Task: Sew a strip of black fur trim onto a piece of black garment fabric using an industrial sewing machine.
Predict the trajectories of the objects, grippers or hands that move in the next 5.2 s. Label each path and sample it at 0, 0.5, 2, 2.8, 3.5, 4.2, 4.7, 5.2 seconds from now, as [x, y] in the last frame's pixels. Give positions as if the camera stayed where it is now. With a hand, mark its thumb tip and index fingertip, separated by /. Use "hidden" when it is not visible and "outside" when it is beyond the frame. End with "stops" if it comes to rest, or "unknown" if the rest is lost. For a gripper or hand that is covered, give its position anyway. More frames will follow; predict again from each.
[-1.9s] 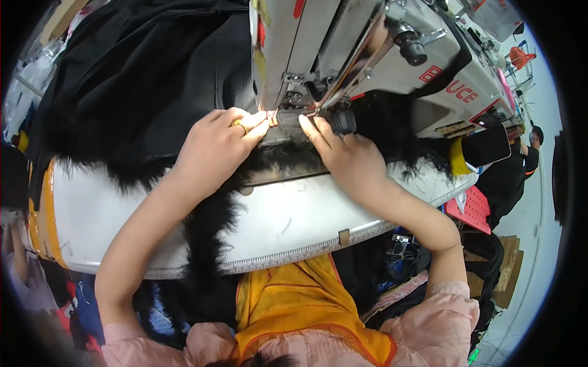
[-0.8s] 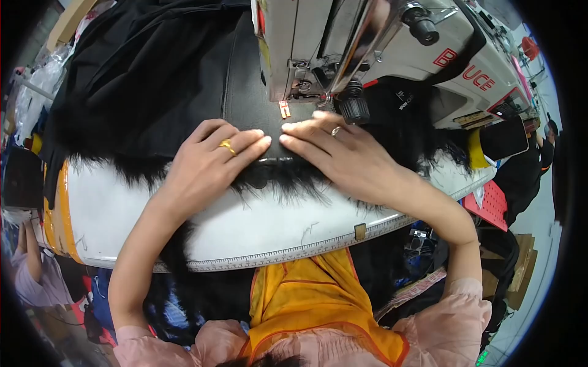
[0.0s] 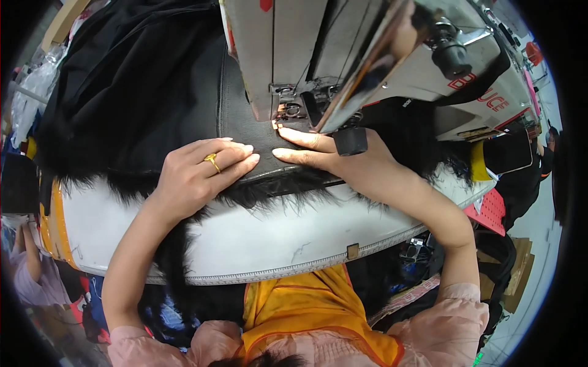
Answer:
black garment fabric: [188, 96] [178, 83] [174, 81] [164, 81] [188, 120] [181, 85] [161, 75] [174, 83]
black fur trim strip: [234, 196] [244, 175] [214, 187] [211, 192] [221, 217] [216, 186] [200, 181] [211, 200]
left hand: [233, 174]/[253, 158] [250, 147]/[268, 134] [252, 141]/[266, 133] [238, 136]/[252, 121] [218, 202]/[242, 187] [246, 146]/[274, 133] [229, 134]/[252, 134] [239, 156]/[256, 143]
right hand: [327, 155]/[283, 150] [344, 144]/[332, 137] [340, 130]/[337, 134] [334, 126]/[318, 106] [307, 182]/[272, 180] [349, 142]/[346, 142] [344, 135]/[329, 132] [333, 148]/[304, 138]

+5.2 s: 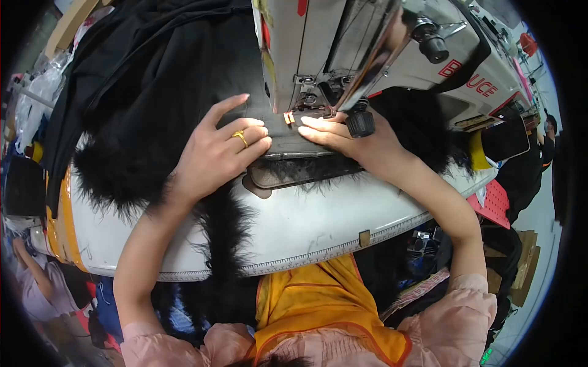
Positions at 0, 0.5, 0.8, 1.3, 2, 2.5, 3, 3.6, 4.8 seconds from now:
black garment fabric: [188, 83] [197, 81] [198, 78] [201, 100] [197, 102] [201, 78] [196, 81] [193, 80] [188, 75]
black fur trim strip: [225, 195] [235, 187] [237, 185] [235, 203] [235, 204] [248, 183] [229, 191] [227, 200] [225, 189]
left hand: [252, 151]/[268, 138] [264, 143]/[281, 128] [248, 145]/[262, 126] [250, 164]/[266, 148] [252, 169]/[260, 156] [268, 142]/[281, 132] [247, 138]/[256, 131] [251, 159]/[259, 151] [248, 133]/[261, 119]
right hand: [339, 143]/[311, 134] [345, 133]/[339, 118] [345, 133]/[335, 122] [371, 156]/[339, 140] [318, 163]/[292, 149] [342, 139]/[340, 135] [339, 130]/[335, 126] [333, 154]/[302, 138] [354, 131]/[333, 117]

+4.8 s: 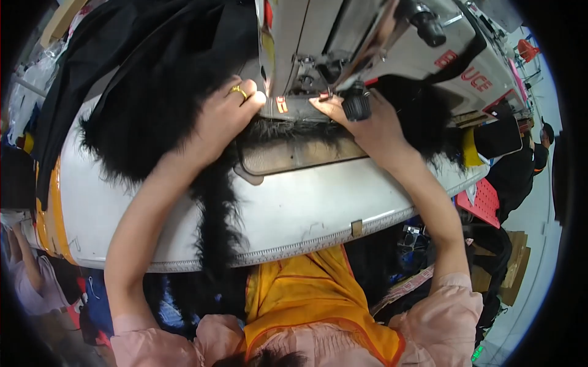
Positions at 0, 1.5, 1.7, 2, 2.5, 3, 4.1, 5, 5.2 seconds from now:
black garment fabric: [188, 60] [201, 64] [197, 60] [195, 54] [193, 61] [195, 53] [197, 44] [219, 75] [214, 66]
black fur trim strip: [219, 174] [236, 188] [239, 172] [240, 186] [217, 160] [222, 167] [216, 175] [259, 182] [226, 162]
left hand: [244, 119]/[257, 106] [260, 149]/[272, 134] [263, 128]/[275, 116] [258, 136]/[272, 117] [231, 122]/[251, 109] [236, 129]/[259, 120] [232, 135]/[260, 104] [235, 155]/[257, 128] [213, 135]/[233, 120]
right hand: [349, 121]/[329, 107] [329, 142]/[313, 134] [336, 126]/[331, 121] [341, 123]/[342, 119] [344, 142]/[316, 115] [339, 159]/[303, 126] [327, 162]/[300, 126] [328, 167]/[303, 127] [325, 165]/[298, 128]

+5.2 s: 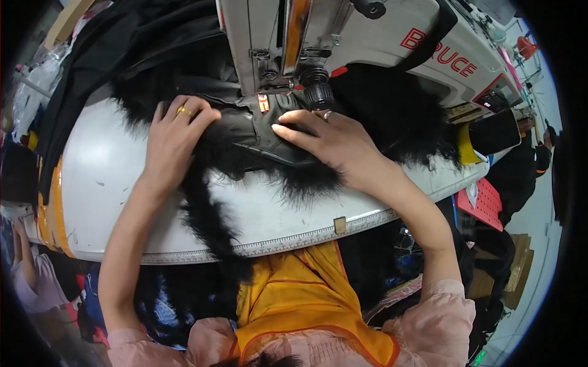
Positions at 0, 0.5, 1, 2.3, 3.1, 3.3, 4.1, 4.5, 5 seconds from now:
black garment fabric: [198, 69] [196, 85] [202, 86] [205, 62] [204, 60] [201, 52] [205, 58] [203, 61] [201, 54]
black fur trim strip: [210, 161] [247, 174] [246, 174] [253, 149] [252, 160] [246, 141] [247, 162] [246, 164] [250, 143]
left hand: [199, 135]/[218, 120] [229, 167]/[250, 139] [234, 149]/[247, 136] [245, 130]/[258, 120] [239, 142]/[258, 124] [216, 125]/[250, 115] [228, 159]/[263, 132] [220, 156]/[254, 134] [233, 130]/[263, 113]
right hand: [310, 164]/[280, 126] [314, 158]/[276, 132] [319, 146]/[281, 132] [338, 130]/[332, 126] [344, 150]/[294, 116] [347, 147]/[307, 120] [333, 169]/[294, 129] [334, 157]/[290, 115] [342, 145]/[328, 112]

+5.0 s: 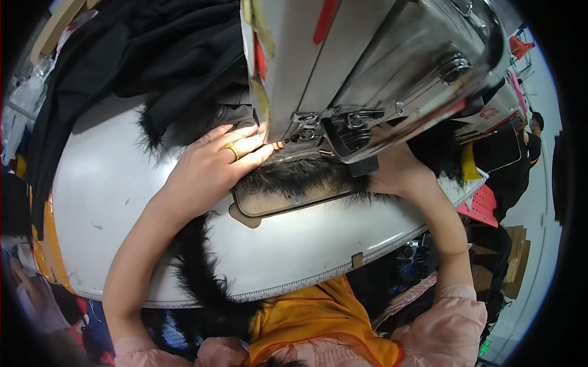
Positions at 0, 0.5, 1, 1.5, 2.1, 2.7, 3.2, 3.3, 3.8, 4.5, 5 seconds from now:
black garment fabric: [198, 78] [196, 73] [187, 66] [198, 74] [198, 84] [207, 101] [205, 96] [212, 100] [195, 73] [195, 76] [203, 86]
black fur trim strip: [257, 179] [256, 176] [243, 198] [261, 202] [260, 195] [257, 227] [268, 232] [258, 231] [243, 187] [255, 179] [271, 235]
left hand: [239, 166]/[271, 146] [243, 160]/[271, 141] [231, 178]/[255, 158] [241, 199]/[265, 170] [253, 180]/[271, 162] [242, 215]/[272, 194] [253, 217]/[280, 190] [240, 220]/[265, 193] [228, 174]/[261, 157] [238, 174]/[265, 140] [254, 227]/[273, 210]
right hand: [351, 174]/[338, 141] [357, 167]/[336, 132] [354, 185]/[322, 154] [340, 191]/[301, 175] [338, 183]/[301, 154] [334, 180]/[294, 171] [331, 180]/[294, 167] [334, 175]/[296, 160] [348, 144]/[347, 146] [345, 162]/[333, 147] [335, 200]/[305, 193]

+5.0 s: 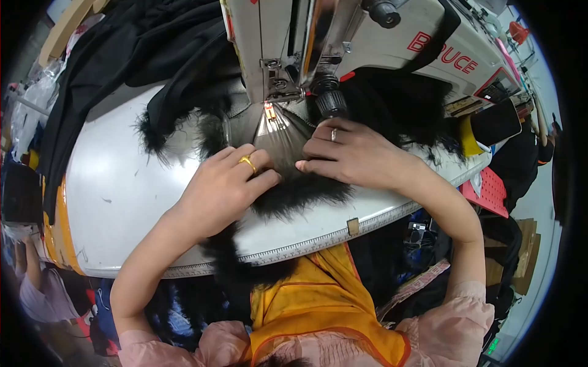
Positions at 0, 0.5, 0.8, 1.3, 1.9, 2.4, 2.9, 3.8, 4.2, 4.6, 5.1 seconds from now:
black garment fabric: [202, 69] [196, 68] [200, 67] [198, 66] [198, 64] [196, 73] [200, 87] [194, 64] [191, 60] [199, 76] [199, 78]
black fur trim strip: [266, 202] [249, 178] [251, 154] [251, 148] [250, 174] [253, 185] [244, 188] [229, 168] [219, 152] [230, 181] [221, 170]
left hand: [250, 194]/[267, 177] [241, 167]/[256, 151] [240, 138]/[259, 125] [241, 136]/[260, 116] [243, 155]/[259, 147] [245, 163]/[265, 153] [229, 173]/[252, 161] [242, 136]/[265, 120] [226, 124]/[243, 110] [245, 149]/[258, 138] [234, 144]/[262, 134]
right hand: [327, 169]/[298, 162] [327, 141]/[296, 134] [330, 122]/[320, 117] [329, 111]/[328, 112] [353, 118]/[319, 113] [318, 159]/[286, 147] [323, 178]/[282, 154] [333, 118]/[332, 117] [325, 107]/[322, 105] [319, 164]/[282, 146] [335, 147]/[281, 141]

